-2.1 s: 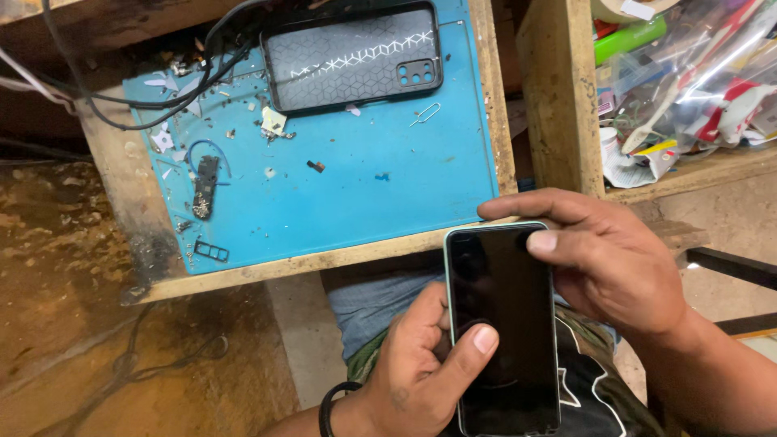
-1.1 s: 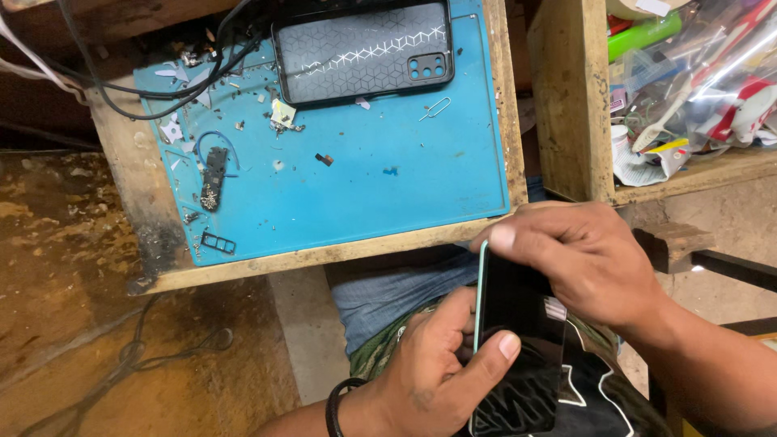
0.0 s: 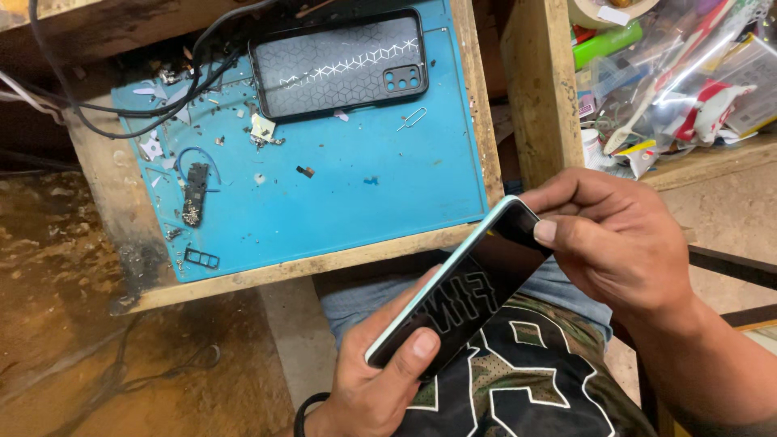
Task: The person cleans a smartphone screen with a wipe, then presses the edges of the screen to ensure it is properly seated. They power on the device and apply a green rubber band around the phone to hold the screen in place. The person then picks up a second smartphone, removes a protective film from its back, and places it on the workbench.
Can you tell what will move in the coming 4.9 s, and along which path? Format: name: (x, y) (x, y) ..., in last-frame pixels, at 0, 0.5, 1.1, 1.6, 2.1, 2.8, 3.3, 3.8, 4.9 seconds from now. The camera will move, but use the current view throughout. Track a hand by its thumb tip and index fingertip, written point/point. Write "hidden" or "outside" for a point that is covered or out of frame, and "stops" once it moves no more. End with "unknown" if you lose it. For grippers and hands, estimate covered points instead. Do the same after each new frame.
mint green OPPO smartphone: (461, 289) (469, 300) (469, 291) (419, 270) (457, 322) (455, 273) (448, 260) (444, 226) (427, 240)
left hand: (428, 335)/(443, 271) (438, 338)/(454, 278) (462, 324)/(473, 262) (414, 270)/(413, 223) (448, 305)/(458, 249) (399, 332)/(443, 263) (439, 317)/(438, 242) (409, 297)/(419, 224) (420, 265)/(414, 217)
right hand: (548, 226)/(524, 208) (542, 222)/(519, 211) (481, 273)/(491, 237) (490, 283)/(484, 257) (503, 247)/(489, 210) (526, 189)/(500, 186) (439, 273)/(470, 158) (488, 264)/(476, 222) (474, 263)/(478, 213)

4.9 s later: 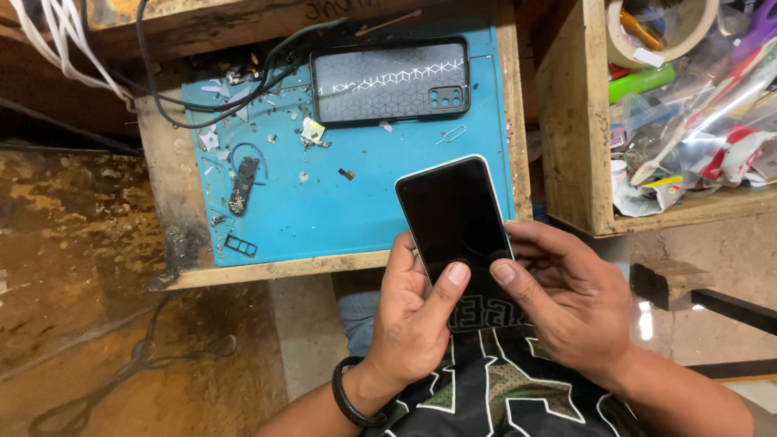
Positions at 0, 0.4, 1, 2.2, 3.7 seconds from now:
mint green OPPO smartphone: (461, 246) (457, 240) (451, 236) (454, 235) (417, 230)
left hand: (456, 268)/(451, 223) (460, 265)/(450, 218) (453, 251)/(449, 219) (448, 253)/(444, 212) (408, 248)/(394, 212)
right hand: (503, 272)/(510, 226) (507, 261)/(515, 221) (496, 250)/(505, 217) (485, 256)/(490, 223) outside

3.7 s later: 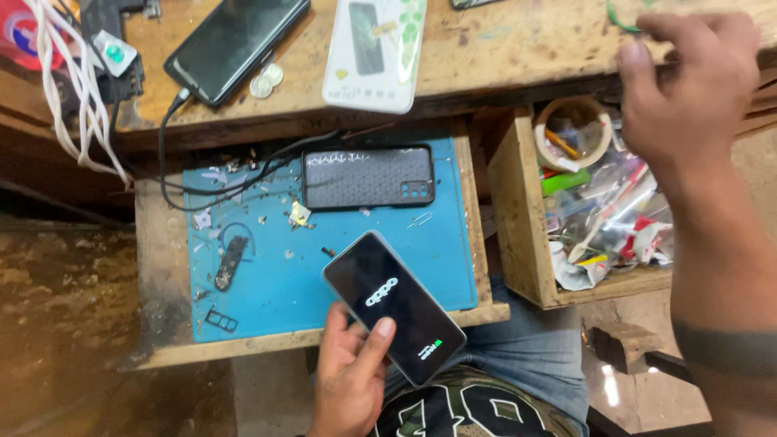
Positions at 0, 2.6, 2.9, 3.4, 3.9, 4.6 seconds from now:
mint green OPPO smartphone: (393, 308) (369, 318) stops
green rubber band: (619, 18) hidden hidden (485, 432) (465, 407) (727, 267)
left hand: (385, 325)/(372, 292) (393, 402)/(381, 382) (457, 405)/(447, 363) outside (381, 379)/(393, 405) (472, 331)/(475, 304)

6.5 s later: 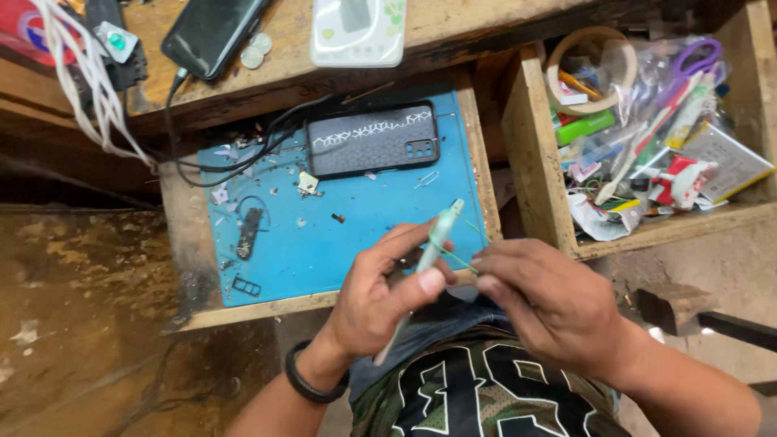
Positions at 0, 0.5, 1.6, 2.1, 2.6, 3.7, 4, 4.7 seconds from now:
mint green OPPO smartphone: (419, 279) (423, 261) (400, 255) (378, 262) (395, 270) (469, 302) (455, 325) (417, 251)
green rubber band: (452, 255) (430, 240) (411, 280) (393, 285) (412, 291) (516, 305) (523, 358) (402, 260)
green rubber band: hidden hidden hidden hidden hidden (596, 200) (537, 289) (447, 239)
left hand: (435, 281)/(447, 227) (377, 228)/(433, 206) (346, 196)/(415, 175) (303, 216)/(394, 173) (375, 245)/(397, 207) (510, 345)/(459, 241) (472, 365)/(471, 257) (449, 251)/(399, 198)
right hand: (482, 285)/(482, 262) (466, 305)/(470, 287) (475, 329)/(454, 303) (470, 330)/(461, 313) (589, 196)/(592, 184) (631, 210)/(620, 166) (557, 326)/(536, 262) (462, 298)/(464, 262)

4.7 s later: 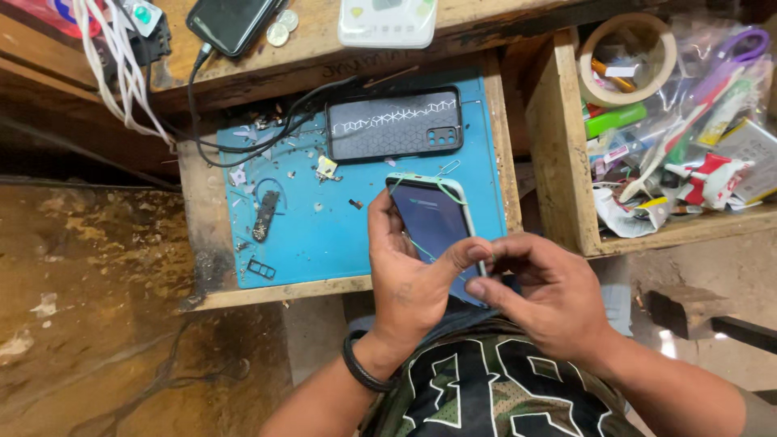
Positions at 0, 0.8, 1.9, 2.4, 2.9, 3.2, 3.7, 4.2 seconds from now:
mint green OPPO smartphone: (437, 240) (409, 230) (398, 228) (521, 237) (512, 236) (486, 215) (413, 145) outside
green rubber band: (421, 249) (428, 267) (433, 241) (529, 228) (514, 216) (486, 206) (415, 138) hidden
green rubber band: (467, 231) (489, 232) (424, 229) (527, 212) (513, 206) (484, 198) (411, 92) hidden
left hand: (473, 242)/(421, 185) (355, 182)/(378, 140) (326, 217)/(322, 159) (457, 261)/(456, 235) (482, 285)/(454, 244) (523, 286)/(435, 187) (468, 204)/(402, 136) outside
right hand: (480, 292)/(484, 255) (562, 294)/(555, 267) (474, 301)/(460, 260) (602, 206)/(571, 188) (573, 216)/(486, 201) (541, 218)/(479, 200) (591, 18)/(564, 13) outside

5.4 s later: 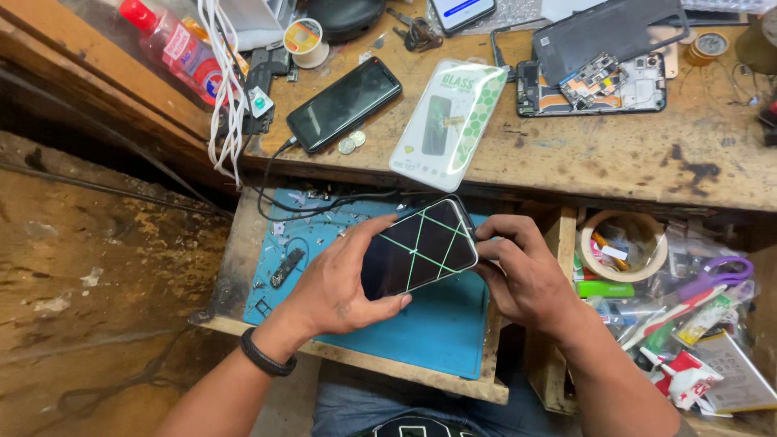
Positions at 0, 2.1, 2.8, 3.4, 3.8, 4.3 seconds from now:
dark smartphone with white Wi-Fi setup screen: (461, 8) (461, 8) outside (438, 22) (439, 250) (442, 322)
left hand: (402, 300)/(385, 219) outside outside outside (446, 311)/(392, 216) (414, 397)/(370, 304)
right hand: (475, 268)/(476, 253) (492, 174)/(532, 136) (500, 194)/(540, 153) (513, 203)/(552, 171) (496, 259)/(471, 217) (472, 325)/(417, 306)

